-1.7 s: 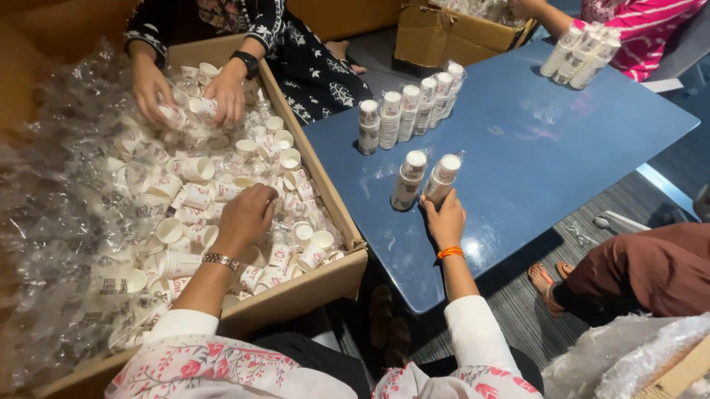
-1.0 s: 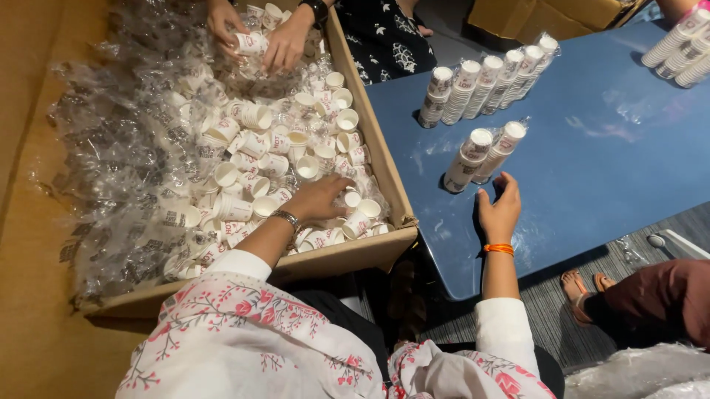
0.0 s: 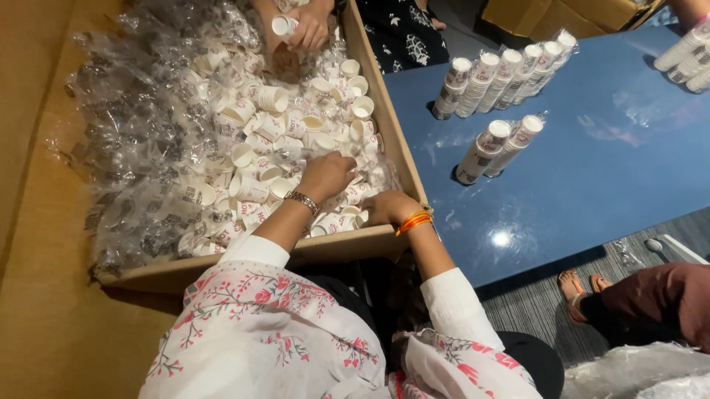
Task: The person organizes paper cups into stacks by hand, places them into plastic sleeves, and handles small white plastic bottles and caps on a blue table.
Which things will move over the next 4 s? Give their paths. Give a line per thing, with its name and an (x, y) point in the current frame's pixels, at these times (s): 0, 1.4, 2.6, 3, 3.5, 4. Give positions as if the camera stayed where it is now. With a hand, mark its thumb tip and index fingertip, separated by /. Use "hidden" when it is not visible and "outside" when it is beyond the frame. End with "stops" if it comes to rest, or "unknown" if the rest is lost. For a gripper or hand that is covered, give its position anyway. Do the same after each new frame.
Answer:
stack of white paper cups: hidden (364, 193) (368, 159) (369, 181) (368, 185) (369, 172)
left hand: (356, 176)/(352, 165) (372, 175)/(377, 162) (369, 170)/(363, 155) (352, 150)/(367, 170) (323, 210)/(321, 197) (359, 153)/(367, 160)
right hand: (361, 229)/(364, 209) (372, 176)/(365, 159) (382, 168)/(381, 146) (363, 191)/(367, 167) (367, 193)/(366, 175) (369, 178)/(371, 153)

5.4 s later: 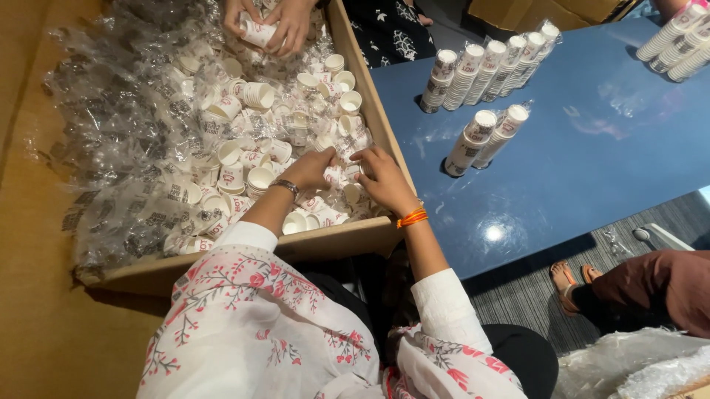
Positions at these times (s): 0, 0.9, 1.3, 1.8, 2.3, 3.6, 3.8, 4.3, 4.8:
stack of white paper cups: (353, 173) (358, 180) (354, 180) (373, 157) (360, 168) (366, 166) (363, 171) (356, 178) (354, 182)
left hand: (329, 189)/(333, 162) (317, 168)/(330, 155) (310, 166)/(315, 165) (348, 184)/(358, 123) (348, 192)/(350, 149) (343, 190)/(347, 159) (352, 191)/(356, 150) (328, 166)/(344, 146) (282, 119)/(254, 101)
right hand: (356, 177)/(354, 158) (355, 194)/(353, 176) (354, 192)/(353, 175) (368, 157)/(376, 140) (357, 176)/(361, 154) (356, 174)/(362, 152) (354, 178)/(358, 156) (355, 189)/(351, 166) (352, 192)/(347, 171)

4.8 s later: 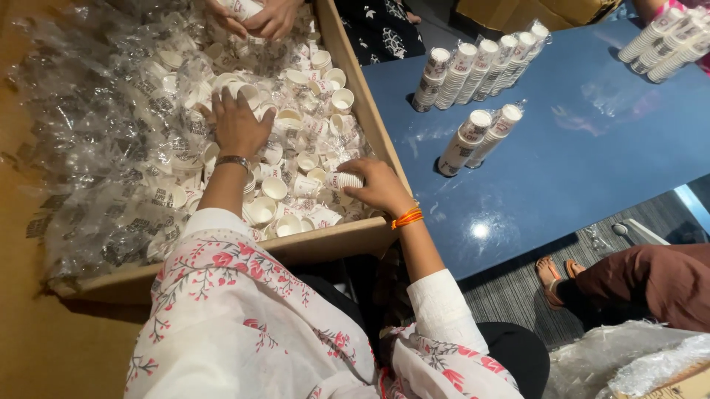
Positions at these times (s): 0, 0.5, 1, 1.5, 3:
stack of white paper cups: (347, 180) (355, 165) (354, 158) (343, 155) (342, 161)
short stack of white paper cups: (244, 95) (323, 123) (332, 153) hidden hidden
left hand: (273, 114)/(243, 95) (329, 139)/(314, 114) (316, 161)/(336, 140) (322, 138)/(323, 97) (305, 122)/(291, 116)
right hand: (345, 190)/(340, 169) (349, 174)/(351, 148) (352, 168)/(355, 144) (342, 189)/(350, 141) (345, 189)/(349, 149)

